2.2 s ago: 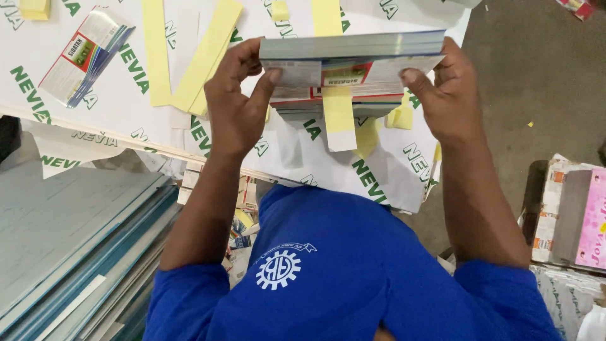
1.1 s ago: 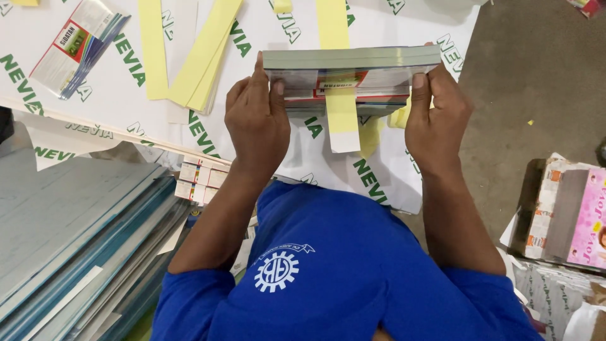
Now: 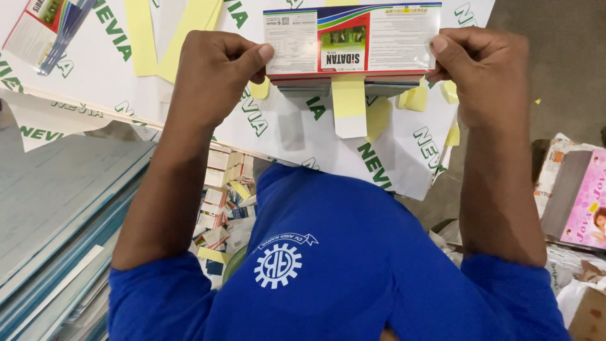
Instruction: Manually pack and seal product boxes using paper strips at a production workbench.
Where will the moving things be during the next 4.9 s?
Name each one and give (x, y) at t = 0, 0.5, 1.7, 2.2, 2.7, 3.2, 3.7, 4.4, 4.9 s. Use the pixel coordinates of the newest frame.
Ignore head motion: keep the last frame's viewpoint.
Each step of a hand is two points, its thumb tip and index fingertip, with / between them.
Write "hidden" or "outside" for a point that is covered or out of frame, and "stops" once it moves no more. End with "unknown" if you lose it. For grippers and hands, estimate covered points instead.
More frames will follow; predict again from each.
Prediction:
stack of printed SIDATAN labels: (352, 40) (349, 40) (362, 43) (350, 44) (345, 40) (356, 31) (359, 38) (357, 32) (340, 41)
yellow and white paper strip: (348, 102) (348, 102) (348, 102) (339, 91) (327, 76) (338, 25) (344, 34) (345, 40) (342, 43)
left hand: (269, 48)/(266, 62) (271, 47)/(264, 64) (325, 77)/(330, 36) (319, 82)/(324, 38) (318, 83)/(321, 41) (320, 76)/(320, 42) (318, 77)/(325, 41) (315, 73)/(326, 47) (319, 77)/(325, 56)

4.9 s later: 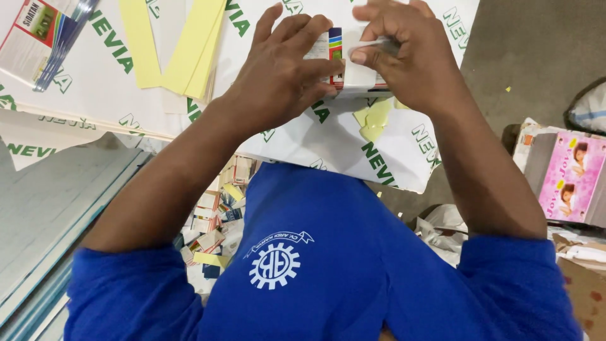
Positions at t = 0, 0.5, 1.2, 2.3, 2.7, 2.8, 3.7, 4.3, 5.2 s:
stack of printed SIDATAN labels: (354, 59) (357, 57) (382, 59) stops
yellow and white paper strip: (358, 62) (361, 58) (373, 61) stops
yellow and white paper strip: (139, 43) (139, 43) (139, 43) (155, 34) (144, 27) (164, 35) (378, 55) (360, 75) (367, 80)
left hand: (330, 93)/(337, 72) (329, 94)/(337, 73) (328, 82)/outside (143, 54)/(135, 68) (147, 38)/(141, 56) (157, 34)/(161, 61) (357, 132)/(353, 130) (364, 134)/(364, 129) (361, 132)/(356, 125)
right hand: (353, 55)/(368, 46) (358, 55)/(372, 50) outside (417, 132)/(415, 136) (406, 135)/(407, 139) (389, 139)/(392, 134) (379, 132)/(420, 95) (371, 131)/(398, 98) (369, 127)/(400, 118)

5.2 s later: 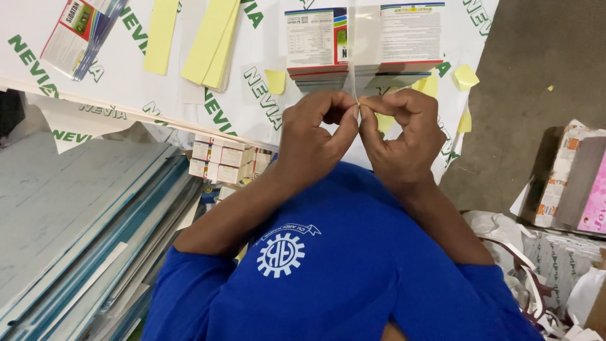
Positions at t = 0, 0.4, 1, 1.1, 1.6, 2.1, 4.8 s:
yellow and white paper strip: (353, 52) (355, 56) (348, 38) (354, 37) (365, 54) (373, 46) (365, 70)
small yellow backing paper scrap: hidden (363, 101) (385, 116) (389, 119) (481, 71) (438, 80) hidden
left hand: (354, 110)/(349, 103) (351, 113)/(347, 107) (368, 91)/(365, 103) (365, 88)/(364, 102) (353, 93)/(348, 109) (354, 90)/(352, 108) unknown
right hand: (364, 106)/(392, 94) (375, 103)/(371, 89) (371, 102)/(375, 98) (373, 102)/(379, 97) (489, 83)/(495, 79) (446, 87)/(464, 71) outside

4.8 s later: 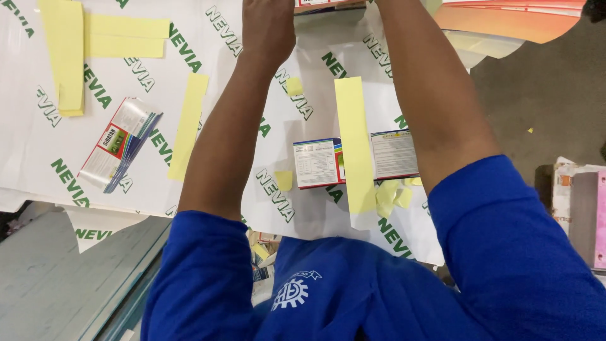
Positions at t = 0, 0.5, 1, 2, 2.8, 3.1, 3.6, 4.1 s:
stack of printed SIDATAN labels: (329, 5) outside (370, 110) (378, 185) (376, 176) (367, 177) (353, 158) (351, 158)
right hand: (433, 10)/outside (428, 14)/outside (441, 119)/(441, 93) (443, 187)/(466, 154) (448, 175)/(446, 158) (442, 176)/(439, 167) (436, 153)/(431, 150) (431, 154)/(429, 150)

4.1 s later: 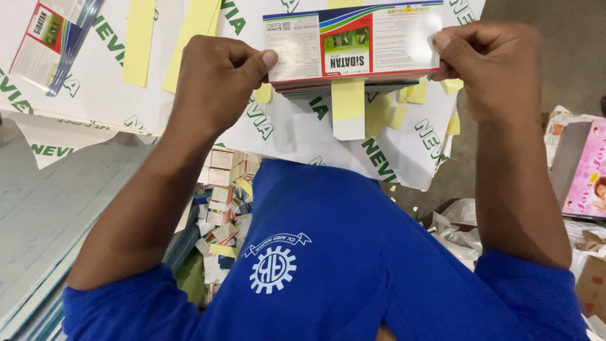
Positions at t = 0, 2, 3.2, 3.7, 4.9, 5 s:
stack of printed SIDATAN labels: (352, 42) (346, 61) (350, 51) (347, 54) (334, 60) (334, 59)
yellow and white paper strip: (347, 106) hidden (347, 52) (344, 56) (335, 67) (337, 64)
left hand: (273, 55)/(267, 68) (329, 95)/(327, 80) (326, 89)/(323, 76) (322, 91)/(315, 74) (306, 92)/(321, 76) (306, 91)/(321, 75)

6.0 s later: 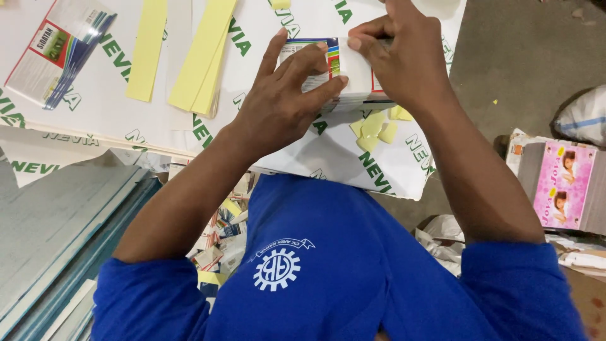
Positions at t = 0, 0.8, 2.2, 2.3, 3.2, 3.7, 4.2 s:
stack of printed SIDATAN labels: (350, 66) (368, 72) stops
yellow and white paper strip: (355, 69) (368, 81) stops
yellow and white paper strip: (148, 49) (145, 47) (194, 40) (194, 37) (367, 79) (363, 77) (384, 81)
left hand: (323, 93)/(343, 81) (146, 87)/(122, 84) (173, 56)/(184, 83) (176, 58)/(181, 76) (315, 140)/(309, 142) (344, 141)/(340, 143) (365, 140)/(363, 137)
right hand: (355, 43)/outside (472, 105)/(482, 93) (370, 160)/(373, 146) (358, 169)/(361, 154) (342, 159)/(334, 145) (381, 129)/(388, 118) (373, 139)/(397, 114)

